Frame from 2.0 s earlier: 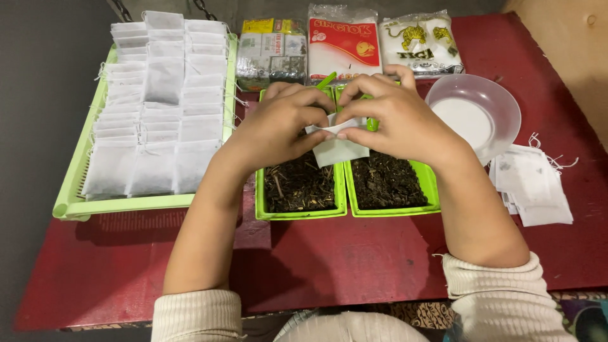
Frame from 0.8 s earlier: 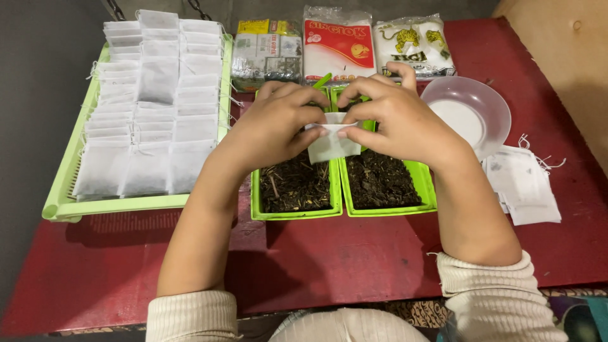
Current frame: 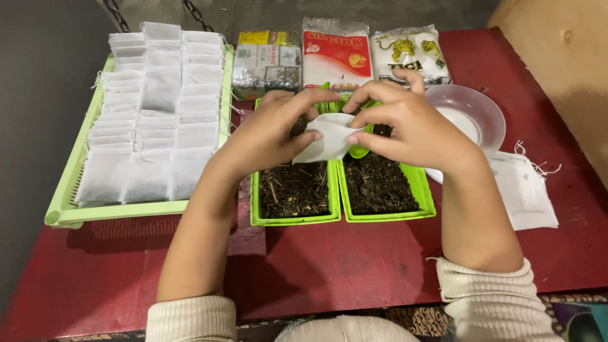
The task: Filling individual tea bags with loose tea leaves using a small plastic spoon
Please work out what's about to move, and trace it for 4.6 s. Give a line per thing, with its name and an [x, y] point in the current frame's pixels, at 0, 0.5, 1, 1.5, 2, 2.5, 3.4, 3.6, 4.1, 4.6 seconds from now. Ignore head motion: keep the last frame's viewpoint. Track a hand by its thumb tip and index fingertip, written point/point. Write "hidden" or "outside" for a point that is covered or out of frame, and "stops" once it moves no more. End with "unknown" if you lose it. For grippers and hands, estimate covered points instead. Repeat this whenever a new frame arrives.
white drawstring tea bag: [327, 139] [342, 157] [339, 148] [334, 142] [332, 142] [332, 143] [340, 133] [321, 156] [325, 159] [329, 147]
left hand: [313, 139]/[335, 101] [327, 144]/[325, 135] [325, 149]/[333, 139] [324, 145]/[324, 136] [324, 143]/[324, 132] [320, 143]/[325, 143] [309, 138]/[326, 138] [305, 138]/[319, 139] [303, 148]/[319, 141] [323, 148]/[330, 142]
right hand: [350, 141]/[352, 138] [343, 143]/[353, 143] [340, 144]/[342, 142] [342, 142]/[348, 141] [345, 140]/[349, 140] [341, 135]/[342, 128] [347, 116]/[346, 122] [353, 127]/[342, 130] [336, 150]/[335, 144] [335, 146]/[335, 139]

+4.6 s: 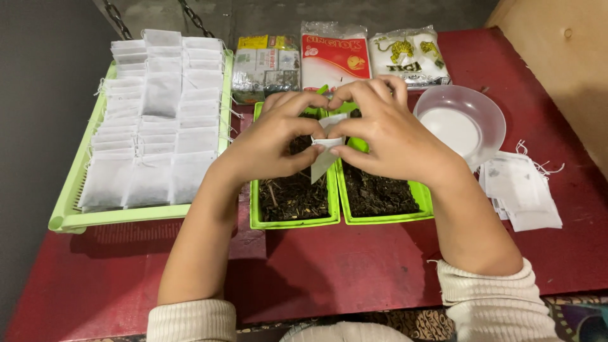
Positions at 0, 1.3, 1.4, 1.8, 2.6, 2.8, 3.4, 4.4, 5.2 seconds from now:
white drawstring tea bag: [326, 150] [325, 149] [326, 149] [325, 151] [323, 157] [318, 130] [330, 135] [290, 137] [293, 136]
green plastic spoon: [362, 142] [362, 142] [362, 142] [362, 142] [362, 142] [362, 142] [362, 142] [373, 130] [370, 142]
left hand: [320, 151]/[327, 145] [314, 143]/[318, 138] [314, 144]/[317, 138] [319, 148]/[323, 140] [322, 140]/[322, 136] [319, 150]/[314, 80] [341, 160]/[342, 87] [312, 148]/[287, 104] [318, 147]/[295, 105]
right hand: [331, 149]/[332, 142] [343, 145]/[351, 142] [343, 148]/[353, 138] [338, 144]/[337, 137] [337, 151]/[351, 152] [329, 142]/[342, 142] [334, 134]/[334, 136] [385, 120]/[386, 117] [375, 133]/[364, 136]

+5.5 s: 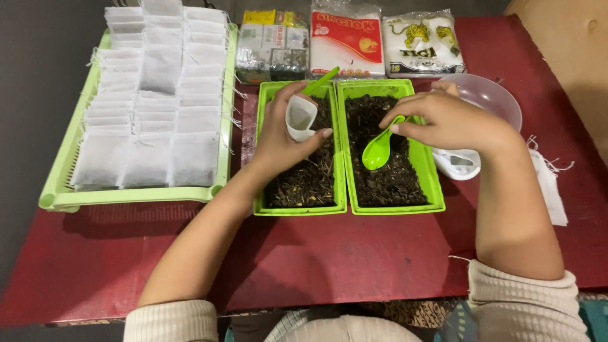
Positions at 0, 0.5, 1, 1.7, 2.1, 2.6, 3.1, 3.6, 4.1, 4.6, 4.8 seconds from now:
white drawstring tea bag: [301, 119] [332, 117] [337, 116] [340, 118] [342, 119] [344, 132] [342, 127] [335, 119] [338, 121] stops
green plastic spoon: [385, 140] [388, 145] [383, 151] [386, 140] [401, 110] [397, 92] [388, 100] [395, 145] [385, 158] [391, 140] [404, 118]
left hand: [327, 133]/[305, 86] [360, 130]/[345, 79] [363, 131]/[353, 77] [365, 138]/[354, 80] [366, 139]/[354, 84] [368, 149]/[358, 88] [365, 143]/[354, 84] [358, 137]/[347, 82] [359, 141]/[348, 81] stops
right hand: [394, 128]/[382, 129] [399, 126]/[388, 130] [394, 134]/[381, 138] [397, 115]/[388, 113] [429, 84]/[421, 85] [437, 76]/[429, 71] [417, 119]/[412, 107] [405, 130]/[394, 125] [393, 142]/[382, 144] [405, 112]/[398, 112] [427, 88]/[421, 89]

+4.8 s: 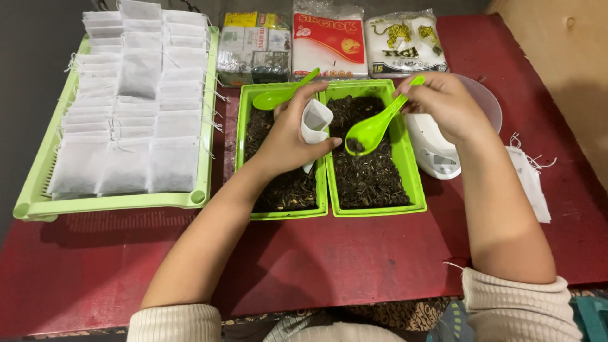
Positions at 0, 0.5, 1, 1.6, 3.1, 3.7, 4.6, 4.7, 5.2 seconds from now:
green plastic spoon: [384, 118] [368, 93] [352, 102] [385, 139] [385, 152] [391, 166] [394, 165] [396, 166] [391, 152]
right hand: [404, 88]/[399, 89] [403, 79]/[398, 76] [365, 123]/[367, 119] [391, 130]/[388, 128] [389, 150]/[384, 148] [405, 162]/[392, 166] [405, 151]/[400, 157] [406, 151]/[404, 148] [409, 126]/[403, 131]

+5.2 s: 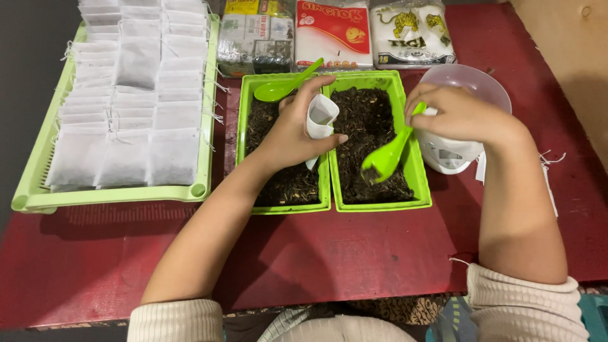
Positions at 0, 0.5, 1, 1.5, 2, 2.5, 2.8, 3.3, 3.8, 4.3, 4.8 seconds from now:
white drawstring tea bag: [321, 121] [322, 122] [322, 135] [322, 135] [324, 130] [298, 110] [300, 110] [301, 112] [306, 113] [315, 123] [314, 127]
green plastic spoon: [395, 146] [395, 95] [377, 98] [367, 97] [366, 91] [383, 127] [373, 152] [382, 162] [390, 131] [391, 84] [352, 86]
left hand: [343, 141]/[333, 82] [343, 141]/[335, 84] [345, 150]/[342, 87] [347, 150]/[341, 86] [347, 146]/[337, 83] [323, 108]/[305, 59] [327, 113]/[310, 62] [328, 115]/[311, 61] [333, 122]/[319, 67] [341, 140]/[331, 79] [339, 144]/[327, 79]
right hand: [414, 120]/[408, 124] [430, 75]/[423, 76] [410, 81]/[407, 81] [400, 90]/[398, 86] [400, 96]/[399, 89] [403, 111]/[401, 111] [387, 143]/[381, 142] [391, 144]/[389, 149] [409, 106]/[404, 112] [425, 67]/[421, 69] [385, 91]/[382, 80]

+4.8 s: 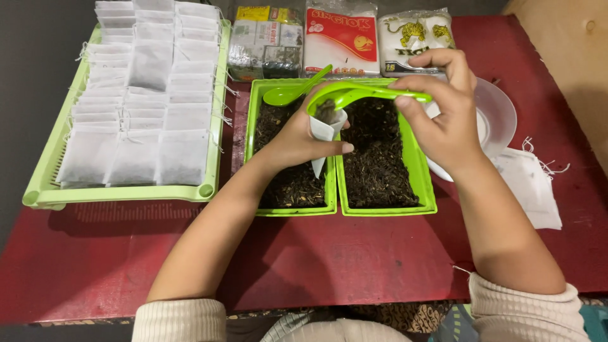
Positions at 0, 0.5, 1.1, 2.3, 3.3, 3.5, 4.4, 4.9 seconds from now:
white drawstring tea bag: [325, 131] [313, 120] [318, 115] [346, 107] [344, 108] [341, 116] [349, 106] [356, 108]
green plastic spoon: [365, 91] [398, 92] [377, 131] stops
left hand: [349, 148]/[339, 84] [336, 126]/[331, 74] [340, 133]/[316, 77] [343, 136]/[340, 100] [347, 136]/[342, 93] [348, 138]/[346, 88] [345, 133]/[339, 82] [346, 139]/[342, 86]
right hand: [398, 97]/[395, 87] [431, 75]/[431, 78] [369, 135]/[372, 114] [351, 134]/[352, 119] [356, 126]/[359, 120] [354, 130]/[362, 125] [355, 129]/[354, 116] [357, 130]/[350, 120]

